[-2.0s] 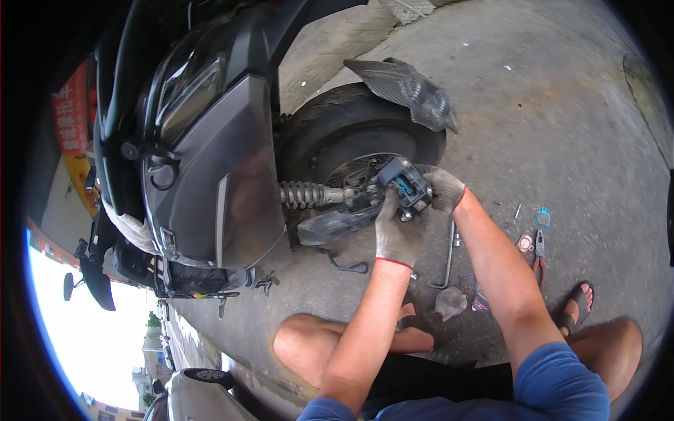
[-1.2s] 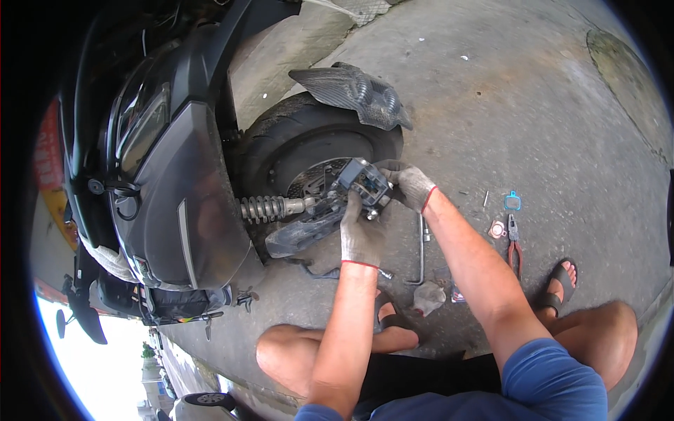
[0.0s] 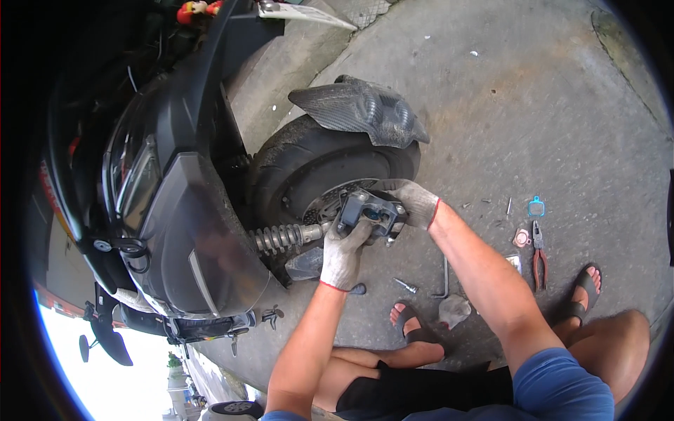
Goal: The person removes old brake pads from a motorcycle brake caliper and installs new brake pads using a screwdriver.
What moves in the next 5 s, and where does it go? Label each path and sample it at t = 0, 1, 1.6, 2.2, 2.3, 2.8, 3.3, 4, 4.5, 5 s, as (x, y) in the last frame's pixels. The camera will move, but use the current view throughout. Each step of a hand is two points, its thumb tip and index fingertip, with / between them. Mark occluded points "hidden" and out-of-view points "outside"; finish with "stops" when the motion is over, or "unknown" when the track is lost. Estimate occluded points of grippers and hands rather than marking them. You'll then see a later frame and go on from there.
black brake caliper: (372, 214) (378, 203) (382, 200) (386, 198) (389, 199) (387, 200) (383, 202) (383, 197) stops
blue brake pad: (536, 208) (536, 208) (536, 208) (536, 208) (532, 212) (533, 212) (477, 181) (391, 207) stops
left hand: (366, 222)/(364, 207) (376, 201)/(376, 193) (382, 198)/(383, 188) (386, 200)/(387, 191) (390, 199)/(389, 188) (386, 202)/(385, 192) (383, 204)/(383, 196) (390, 203)/(384, 196) stops
right hand: (374, 196)/(361, 191) (386, 194)/(370, 184) (446, 208)/(444, 198) (537, 213)/(537, 194) (540, 211)/(542, 195) (540, 211)/(545, 192) (478, 179)/(481, 174) (405, 205)/(409, 200) (403, 203)/(406, 195) (406, 204)/(407, 194)

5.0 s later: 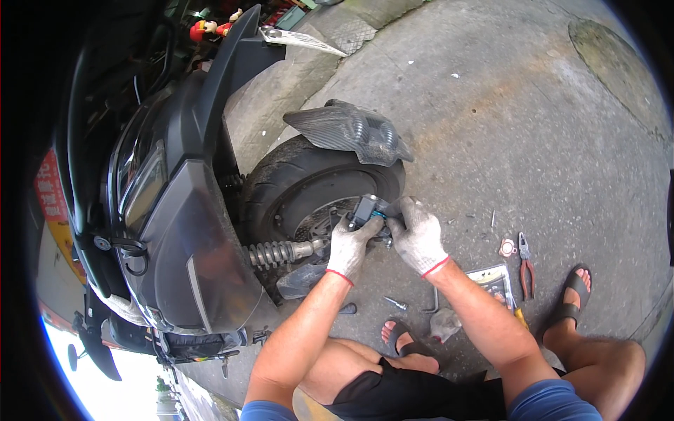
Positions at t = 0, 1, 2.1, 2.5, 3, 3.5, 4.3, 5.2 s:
right hand: (393, 220)/(394, 210) (497, 220)/(499, 216) (396, 224)/(401, 215) (393, 221)/(396, 211) (393, 224)/(397, 216) (398, 223)/(397, 210) (397, 217)/(396, 208) (396, 212)/(386, 200)

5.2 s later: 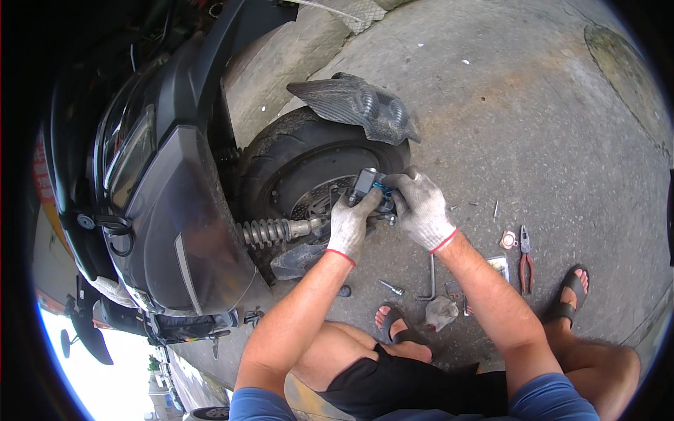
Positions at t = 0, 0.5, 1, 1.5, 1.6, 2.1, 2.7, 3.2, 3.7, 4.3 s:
right hand: (400, 193)/(390, 181) (399, 193)/(388, 183) (396, 196)/(394, 183) (398, 195)/(398, 187) (400, 195)/(401, 187) (398, 197)/(401, 189) (398, 197)/(402, 190) (398, 197)/(399, 188) (398, 193)/(402, 185) (418, 185)/(418, 178)

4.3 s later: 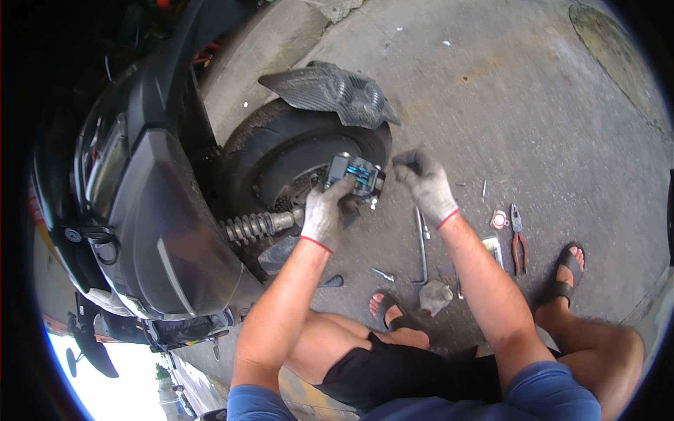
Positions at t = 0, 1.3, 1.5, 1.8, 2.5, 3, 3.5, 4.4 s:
silver retaining pin: (484, 188) (474, 182) (406, 197) (357, 207) (352, 195) stops
right hand: (398, 168)/(397, 162) (472, 188)/(475, 188) (413, 204)/(406, 206) (354, 222)/(347, 221) (350, 206)/(344, 210) (351, 204)/(343, 204) (381, 183)/(382, 183) (364, 181)/(365, 181)

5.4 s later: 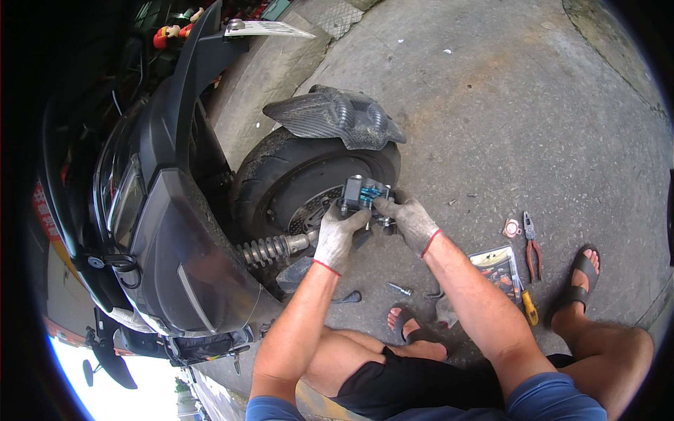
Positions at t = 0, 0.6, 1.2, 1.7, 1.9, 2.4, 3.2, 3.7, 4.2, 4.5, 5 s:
black brake caliper: (368, 196) (368, 196) (369, 196) (370, 197) (369, 197) (369, 197) (362, 211) (365, 213) (367, 210) stops
blue brake pad: (372, 192) (372, 193) (373, 193) (375, 193) (374, 193) (373, 194) (366, 209) (370, 211) (371, 207) stops
left hand: (363, 211)/(357, 197) (370, 230)/(361, 198) (372, 226)/(360, 199) (373, 235)/(361, 199) (371, 233)/(360, 200) (373, 230)/(359, 199) (367, 246)/(350, 208) stops
right hand: (375, 198)/(376, 198) (376, 202)/(377, 195) (378, 200)/(377, 198) (379, 202)/(378, 195) (378, 202)/(378, 194) (379, 202)/(379, 196) (372, 220)/(377, 208) (376, 222)/(379, 203) (377, 218)/(379, 200) (377, 216)/(381, 199) (376, 213)/(380, 204)

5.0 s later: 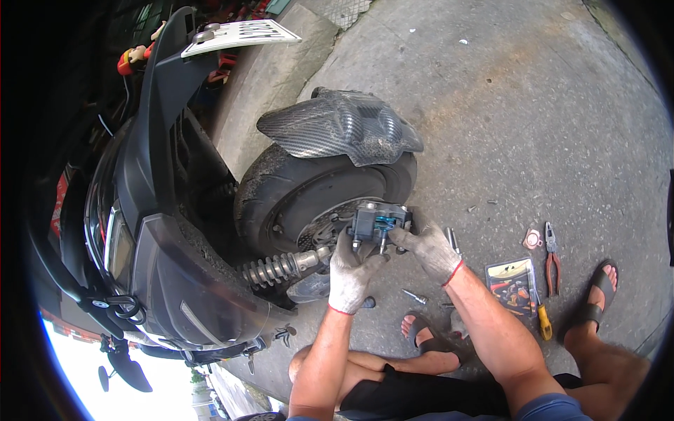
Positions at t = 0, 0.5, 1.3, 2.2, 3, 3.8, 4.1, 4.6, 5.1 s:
blue brake pad: (385, 220) (385, 221) (392, 216) (392, 212) stops
silver retaining pin: (382, 245) (382, 243) (389, 236) stops
left hand: (383, 260)/(365, 225) (384, 256)/(365, 225) (384, 248)/(371, 222) (387, 244)/(375, 221) stops
right hand: (390, 230)/(394, 217) (390, 232)/(394, 216) (398, 225)/(396, 214) (400, 213)/(395, 211) (403, 209)/(398, 211) (402, 208)/(397, 208) (404, 206)/(397, 209) (400, 209)/(397, 208) (398, 209)/(395, 207)

